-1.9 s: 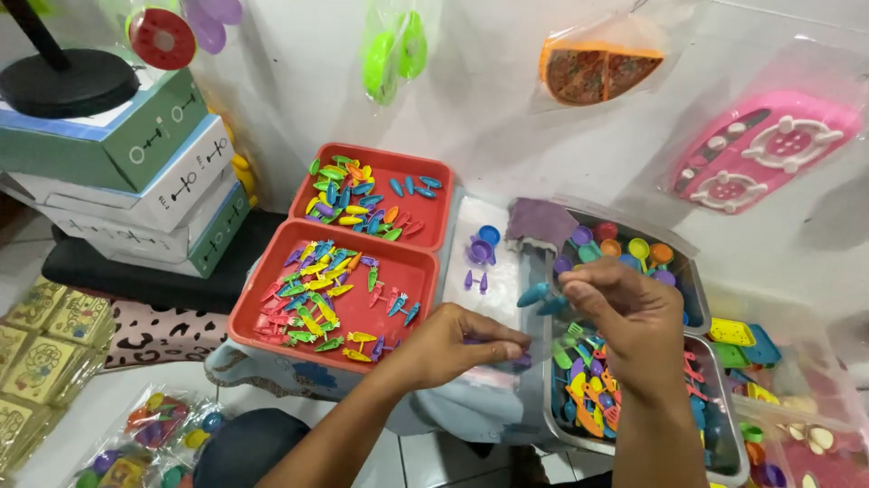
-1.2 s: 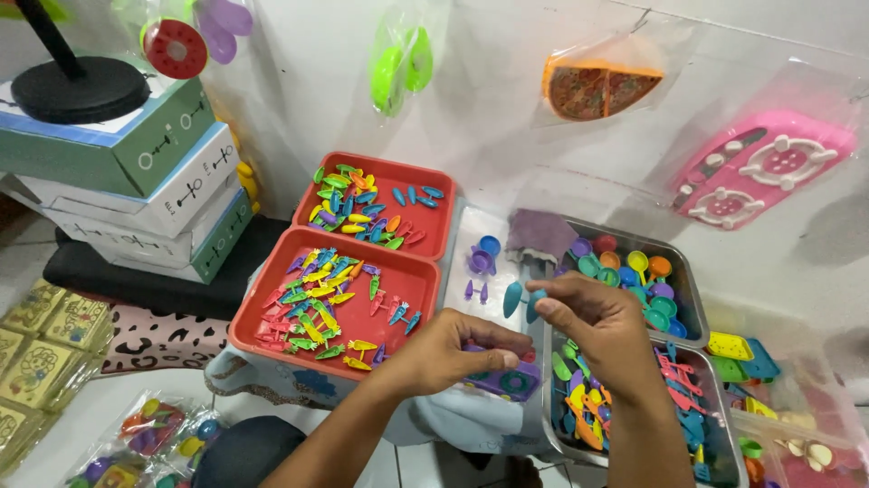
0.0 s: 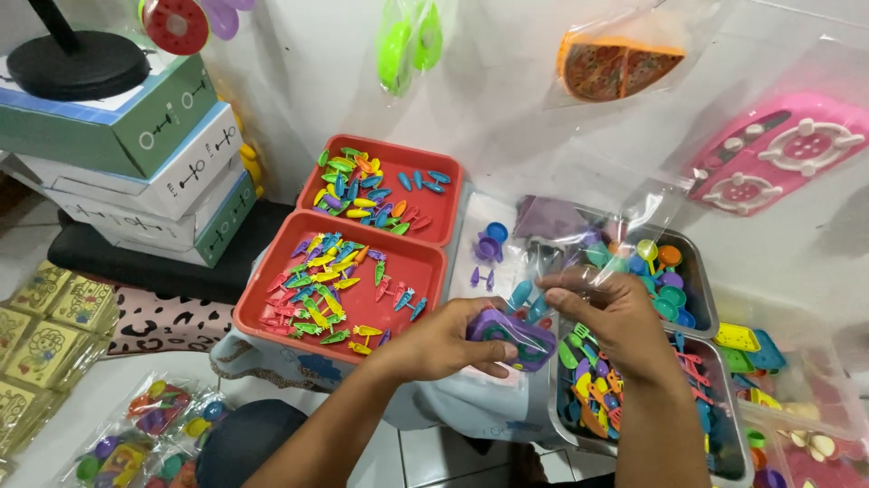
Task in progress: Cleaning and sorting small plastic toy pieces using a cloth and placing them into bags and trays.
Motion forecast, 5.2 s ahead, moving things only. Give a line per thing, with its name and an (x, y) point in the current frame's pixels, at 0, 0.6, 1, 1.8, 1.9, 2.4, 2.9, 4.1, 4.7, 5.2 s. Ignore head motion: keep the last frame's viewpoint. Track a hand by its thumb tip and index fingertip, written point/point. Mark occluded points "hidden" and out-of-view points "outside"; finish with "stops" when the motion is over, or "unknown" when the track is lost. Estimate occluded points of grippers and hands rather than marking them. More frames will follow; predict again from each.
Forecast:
clear plastic bag: (570, 258) (558, 251) (527, 260) (522, 270) (522, 270) (519, 274) (531, 278) (533, 276) (477, 304) (472, 309)
purple toy stove: (513, 339) (515, 340) (512, 327) (512, 319) (512, 318) (511, 322) (512, 316) (511, 320) (466, 365) (461, 367)
teal twin toy piece: (530, 301) (536, 303) (529, 287) (531, 276) (533, 276) (521, 296) (507, 304) (501, 321) (456, 368) (454, 370)
left hand: (508, 354)/(517, 330) (511, 355)/(525, 327) (509, 336)/(517, 302) (512, 328)/(514, 299) (513, 328)/(515, 299) (511, 332)/(514, 298) (517, 338)/(516, 303) (501, 349)/(508, 316) (470, 260)/(480, 242) (467, 257)/(478, 242)
right hand: (552, 299)/(546, 286) (547, 290)/(547, 276) (547, 293)/(542, 270) (552, 281)/(545, 270) (547, 280)/(542, 271) (546, 287)/(540, 280) (524, 315)/(529, 292) (538, 283)/(526, 272) (521, 283)/(521, 264) (495, 290)/(502, 280)

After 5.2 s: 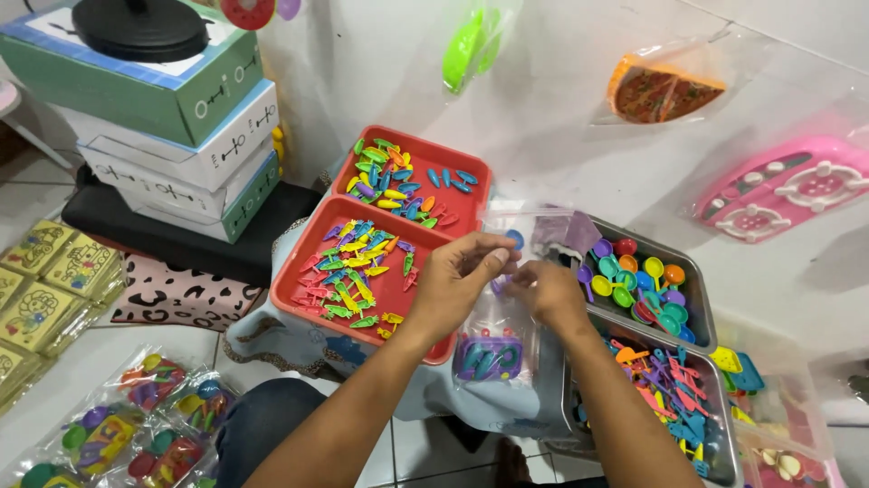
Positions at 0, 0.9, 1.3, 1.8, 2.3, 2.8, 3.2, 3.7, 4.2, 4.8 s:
clear plastic bag: (505, 305) (523, 307) (550, 326) (540, 337) (532, 341) (542, 320) (562, 328) (569, 322) (569, 310) (573, 297)
purple toy stove: (490, 359) (509, 358) (530, 378) (518, 385) (509, 382) (522, 372) (522, 369) (520, 369) (526, 359) (523, 360)
teal twin toy piece: (483, 362) (499, 366) (516, 381) (503, 388) (494, 384) (507, 375) (500, 371) (499, 370) (510, 359) (508, 359)
purple twin toy piece: (504, 285) (671, 263) (744, 294) (679, 292) (631, 309) (593, 307) (624, 303) (613, 318) (622, 314) (591, 313)
left hand: (505, 255)/(517, 243) (533, 277)/(545, 261) (557, 302)/(567, 290) (561, 322)/(568, 301) (559, 320)/(567, 301) (566, 325)/(551, 252) (549, 350)/(555, 336) (546, 347)/(550, 335) (540, 345)/(551, 331) (541, 344)/(549, 323)
right hand: (509, 292)/(515, 283) (672, 263)/(669, 240) (703, 312)/(722, 288) (628, 312)/(652, 291) (609, 326)/(605, 296) (572, 322)/(576, 312) (594, 319)/(599, 296) (589, 305)/(585, 285) (608, 292)/(597, 266) (597, 296)/(587, 276)

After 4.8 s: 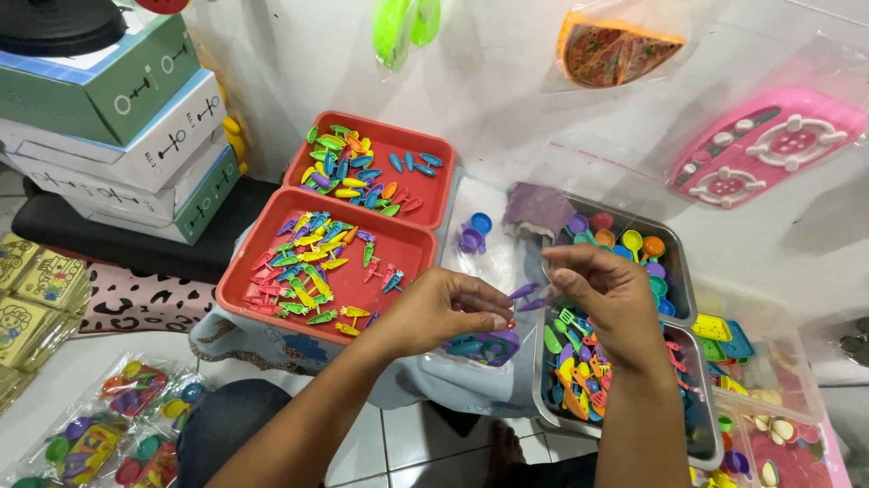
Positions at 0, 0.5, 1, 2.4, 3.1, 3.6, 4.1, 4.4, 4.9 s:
clear plastic bag: (532, 278) (524, 265) (514, 241) (497, 211) (521, 233) (533, 234) (527, 246) (535, 245) (542, 216)
purple toy stove: (483, 347) (490, 336) (490, 307) (481, 281) (494, 303) (496, 304) (494, 298) (492, 296) (499, 301)
teal twin toy piece: (467, 347) (469, 338) (468, 321) hidden (472, 304) (477, 304) (481, 292) stops
purple twin toy piece: (527, 297) (514, 299) (510, 275) (494, 258) (514, 286) (512, 295) (502, 297) (486, 284) hidden
left hand: (500, 330)/(510, 307) (500, 317)/(510, 292) (490, 316)/(496, 266) (482, 297)/(483, 257) (493, 333)/(496, 262) (490, 332)/(495, 284) (493, 324)/(496, 279) (490, 326)/(498, 280) (492, 318)/(496, 272)
right hand: (556, 275)/(547, 254) (528, 299)/(526, 277) (517, 306)/(519, 280) (503, 293)/(506, 280) (539, 268)/(538, 262) (542, 272)/(542, 257) (513, 293)/(522, 260) (510, 294)/(516, 264) (561, 253)/(547, 247)

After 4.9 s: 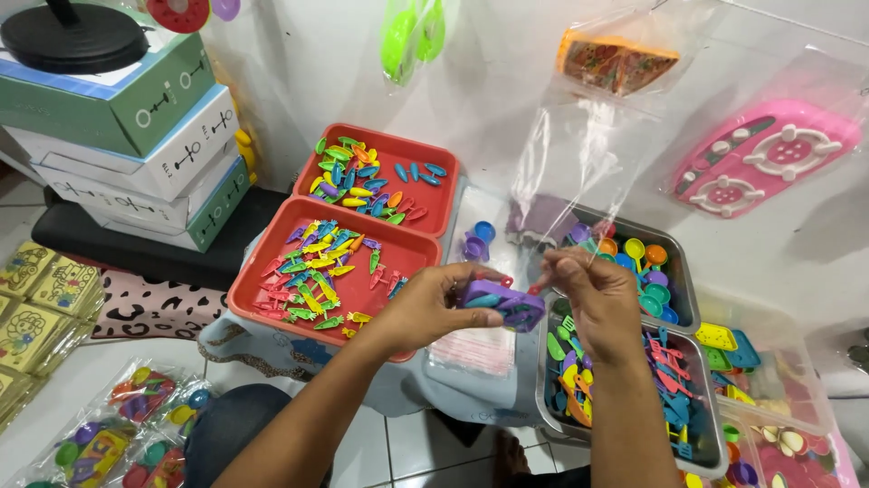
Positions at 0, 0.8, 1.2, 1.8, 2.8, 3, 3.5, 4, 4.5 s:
clear plastic bag: (543, 224) (477, 286) (465, 289) (487, 272) (524, 292) (519, 292) (487, 287) (492, 288) (522, 305)
purple toy stove: (502, 306) (467, 325) (454, 323) (468, 309) (489, 333) (486, 333) (468, 331) (471, 339) (494, 343)
teal twin toy piece: (485, 302) (454, 332) (440, 333) hidden hidden hidden hidden (459, 344) (461, 339)
purple toy pot: (475, 248) hidden hidden (651, 228) (536, 277) (528, 280) (499, 253) (490, 292) (484, 310)
left hand: (495, 324)/(499, 278) (481, 257)/(488, 233) (473, 259)/(480, 246) (490, 270)/(501, 259) (524, 311)/(529, 286) (521, 309)/(527, 265) (499, 276)/(498, 244) (504, 275)/(505, 238) (510, 336)/(511, 308)
right hand: (563, 260)/(549, 254) (510, 252)/(511, 236) (482, 251)/(469, 233) (673, 255)/(690, 240) (554, 298)/(557, 284) (548, 300)/(548, 289) (528, 270)/(530, 254) (540, 267)/(539, 264) (594, 262)/(588, 261)

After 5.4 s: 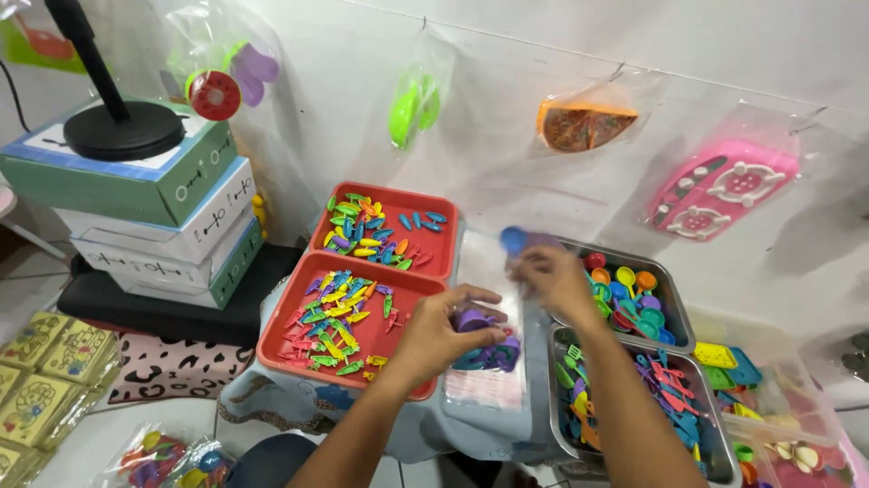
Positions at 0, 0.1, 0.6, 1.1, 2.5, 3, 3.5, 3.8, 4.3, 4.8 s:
clear plastic bag: (500, 319) (511, 322) (559, 321) (569, 331) (531, 309) (524, 300) (528, 298) (529, 274) (518, 285) (511, 293)
purple toy stove: (489, 354) (496, 360) (510, 361) (506, 364) (488, 374) (473, 369) (492, 353) (493, 347) (503, 345) (505, 331)
teal twin toy piece: (468, 359) hidden hidden hidden (471, 378) hidden hidden hidden hidden hidden
purple toy pot: (472, 323) (482, 328) (500, 348) (497, 351) (483, 342) (475, 340) (490, 328) (489, 318) stops
blue toy frying pan: (515, 241) (552, 226) (677, 303) (623, 295) (515, 321) (506, 323) (530, 322) (526, 316) (528, 322) (532, 320)
left hand: (504, 343)/(499, 303) (512, 350)/(510, 310) (519, 370)/(521, 336) (517, 373)/(518, 341) (509, 356)/(503, 322) (495, 356)/(496, 315) (507, 351)/(507, 314) (505, 337)/(500, 300) (507, 328)/(504, 294) (482, 293)/(490, 284)
right hand: (515, 268)/(515, 261) (583, 257)/(577, 240) (743, 320)/(753, 307) (662, 307)/(671, 290) (559, 305)/(555, 270) (537, 310)/(538, 295) (541, 314)/(540, 279) (534, 312)/(533, 292) (532, 307)/(528, 299) (547, 304)/(540, 295)

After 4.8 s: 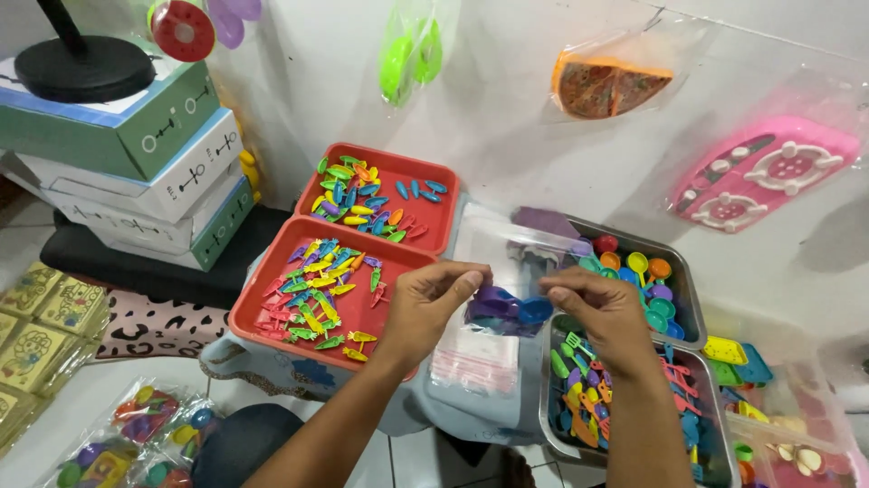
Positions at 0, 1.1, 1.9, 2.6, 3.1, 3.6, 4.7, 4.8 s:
clear plastic bag: (513, 278) (510, 283) (540, 319) (493, 256) (487, 256) (486, 257) (478, 286) (478, 285)
purple toy stove: (502, 320) (497, 314) (544, 353) (504, 289) (495, 287) (490, 289) (485, 302) (485, 300)
teal twin toy piece: hidden hidden (518, 353) (479, 293) (472, 289) (471, 292) (467, 317) (467, 316)
purple toy pot: (489, 301) (481, 298) (507, 324) (464, 256) (459, 255) (458, 252) (439, 297) (438, 295)
blue toy frying pan: (534, 310) (523, 313) (558, 327) (505, 248) (498, 248) (494, 248) (460, 286) (459, 284)
left hand: (480, 278)/(489, 267) (465, 261)/(468, 268) (514, 346)/(500, 256) (479, 274)/(478, 263) (465, 263)/(476, 261) (462, 268)/(474, 251) (460, 252)/(462, 247) (455, 250)/(459, 243)
right hand: (552, 292)/(545, 282) (551, 293)/(585, 243) (573, 286)/(581, 280) (659, 251)/(563, 231) (523, 308)/(528, 254) (533, 297)/(540, 276) (518, 313)/(513, 298) (519, 309)/(516, 290)

